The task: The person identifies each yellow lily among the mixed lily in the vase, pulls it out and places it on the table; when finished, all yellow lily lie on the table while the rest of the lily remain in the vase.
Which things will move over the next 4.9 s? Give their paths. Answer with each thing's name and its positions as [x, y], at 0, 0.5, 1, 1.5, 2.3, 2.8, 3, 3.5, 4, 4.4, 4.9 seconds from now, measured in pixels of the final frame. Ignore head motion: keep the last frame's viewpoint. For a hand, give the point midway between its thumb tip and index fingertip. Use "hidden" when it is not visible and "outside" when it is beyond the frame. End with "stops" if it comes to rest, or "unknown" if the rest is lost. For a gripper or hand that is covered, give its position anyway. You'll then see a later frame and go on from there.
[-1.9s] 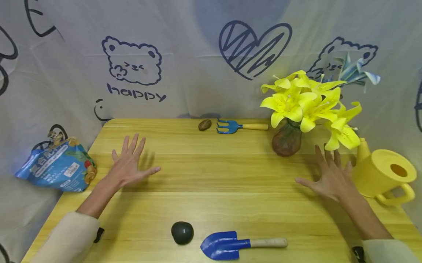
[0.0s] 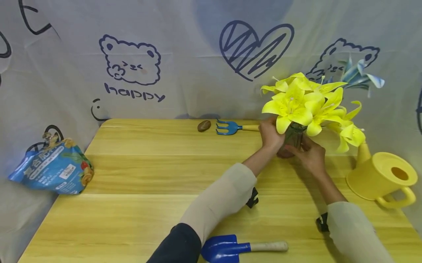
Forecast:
yellow lily: [291, 107] [291, 96] [278, 65] [188, 99] [134, 150] [126, 152] stops
left hand: [282, 120] [281, 110] [267, 93] [189, 125] [135, 165] [128, 167] [127, 166] [128, 167] [174, 151] [244, 123] [279, 114]

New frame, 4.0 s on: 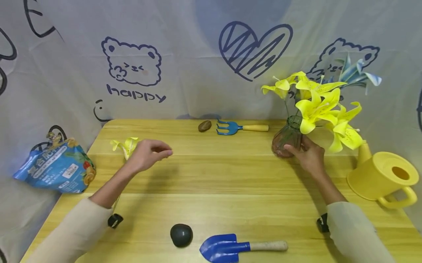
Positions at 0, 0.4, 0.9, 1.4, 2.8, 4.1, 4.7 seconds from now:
yellow lily: [281, 88] [281, 88] [276, 93] [274, 96] [175, 134] [162, 152] [161, 151]
left hand: [174, 150] [244, 123] [278, 114] [278, 111] [172, 151] [160, 167] [184, 152]

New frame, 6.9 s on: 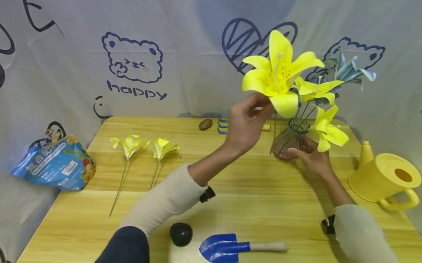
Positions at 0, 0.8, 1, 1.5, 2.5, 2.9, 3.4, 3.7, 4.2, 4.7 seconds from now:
yellow lily: [280, 79] [200, 147] [196, 148] stops
yellow lily: [328, 129] [328, 129] [328, 129] [328, 129] [328, 129] [320, 129] [333, 122] [333, 120] [249, 136] [231, 151]
left hand: [270, 107] [195, 161] [191, 163] [188, 161] [297, 129] [299, 131] [308, 127] [305, 122] [238, 149] [221, 164]

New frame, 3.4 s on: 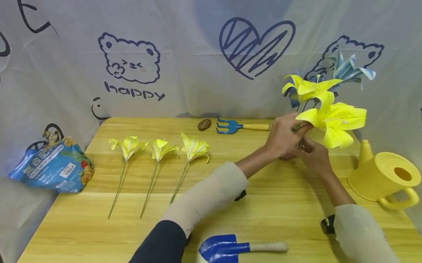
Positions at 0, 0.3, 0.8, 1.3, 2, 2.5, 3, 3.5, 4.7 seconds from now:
yellow lily: [332, 122] [331, 120] [247, 136] [230, 152] [223, 151] stops
yellow lily: [311, 88] [311, 88] [311, 88] [311, 88] [311, 88] [311, 88] [311, 89] [311, 82] [265, 140]
left hand: [307, 127] [304, 122] [237, 149] [220, 164] [211, 165] [258, 129] [290, 115] [293, 108] [254, 165]

